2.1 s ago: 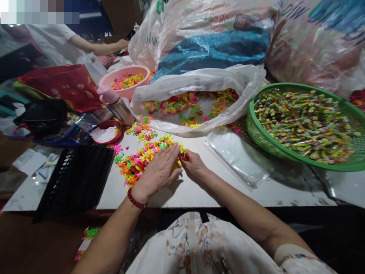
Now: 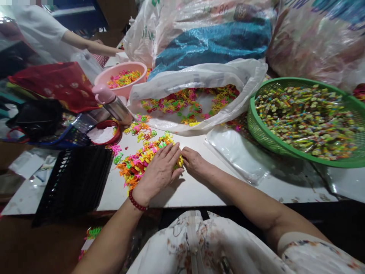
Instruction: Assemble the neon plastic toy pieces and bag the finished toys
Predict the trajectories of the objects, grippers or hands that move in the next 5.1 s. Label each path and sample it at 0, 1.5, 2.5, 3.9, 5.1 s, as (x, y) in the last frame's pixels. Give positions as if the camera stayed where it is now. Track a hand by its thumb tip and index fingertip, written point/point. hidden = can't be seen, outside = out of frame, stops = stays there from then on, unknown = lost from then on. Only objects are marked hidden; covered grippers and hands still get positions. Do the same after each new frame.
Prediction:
stacked block of neon plastic toys: (149, 161) (156, 148) (171, 169) (186, 167) (190, 163)
clear plastic bag: hidden hidden (232, 151) (233, 156) (241, 156)
left hand: (182, 170)/(183, 151) (182, 158)/(184, 147) (155, 188)/(149, 176) (180, 179)/(183, 170) (233, 209)/(244, 187)
right hand: (181, 159)/(179, 161) (185, 160)/(184, 154) (240, 166)/(239, 162) (248, 141)/(247, 145) (256, 130)/(252, 133)

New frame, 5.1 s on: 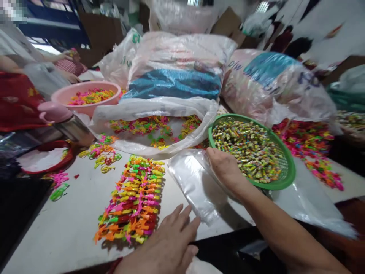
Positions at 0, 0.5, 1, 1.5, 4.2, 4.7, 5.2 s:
stacked block of neon plastic toys: (133, 202) (133, 202) (133, 202) (133, 202) (133, 219) stops
clear plastic bag: (200, 183) (218, 174) (237, 139) (203, 190) (142, 156) (139, 152) (142, 156)
right hand: (211, 157)/(209, 160) (231, 136)/(229, 138) (288, 88)/(283, 91) (224, 198)/(224, 200) (151, 179)/(152, 173) (149, 178)/(153, 173) (158, 187)/(162, 194)

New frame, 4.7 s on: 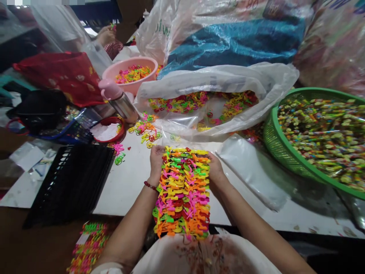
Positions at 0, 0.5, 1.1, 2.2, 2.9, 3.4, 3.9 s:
clear plastic bag: (184, 132) (187, 137) (187, 139) (188, 135) (188, 134) (188, 134) (191, 134)
right hand: (195, 160)/(197, 155) (203, 169)/(206, 177) (197, 167)/(191, 163) (196, 167)/(189, 166) (194, 167)/(191, 168) (198, 164)/(195, 149) (203, 163)/(198, 150)

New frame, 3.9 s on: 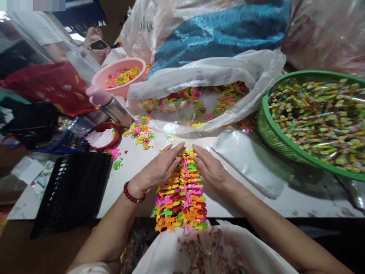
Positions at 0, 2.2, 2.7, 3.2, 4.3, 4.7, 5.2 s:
stacked block of neon plastic toys: (182, 190) (182, 164) (182, 173) (182, 183) (188, 195) (192, 196) (195, 204)
clear plastic bag: (182, 131) (178, 147) (179, 155) (179, 164) (183, 157) (187, 158) (190, 169)
left hand: (180, 160)/(187, 145) (161, 158)/(166, 157) unknown
right hand: (196, 159)/(192, 146) (198, 159)/(198, 161) unknown

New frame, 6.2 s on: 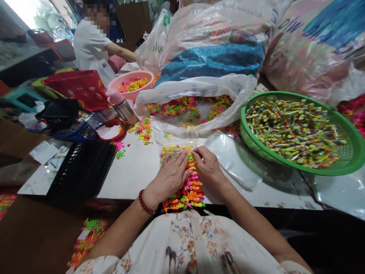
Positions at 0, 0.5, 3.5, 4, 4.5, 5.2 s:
stacked block of neon plastic toys: (182, 180) (183, 182) (189, 171) (189, 171) (187, 173) (183, 180)
clear plastic bag: (181, 156) (182, 157) (188, 165) (188, 165) (187, 168) (182, 174)
small white paper label: hidden hidden hidden hidden (108, 131) (194, 198)
left hand: (191, 172)/(193, 157) (182, 178)/(190, 167) unknown
right hand: (195, 152)/(192, 156) (197, 169)/(194, 170) unknown

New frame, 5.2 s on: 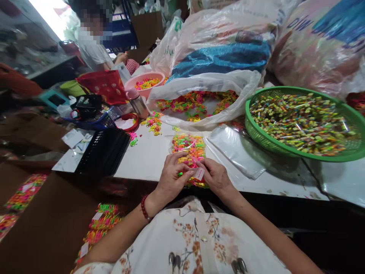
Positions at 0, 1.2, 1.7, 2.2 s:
stacked block of neon plastic toys: (189, 158) hidden hidden (184, 174)
clear plastic bag: (189, 154) hidden hidden (184, 172)
small white paper label: (198, 174) hidden hidden (184, 172)

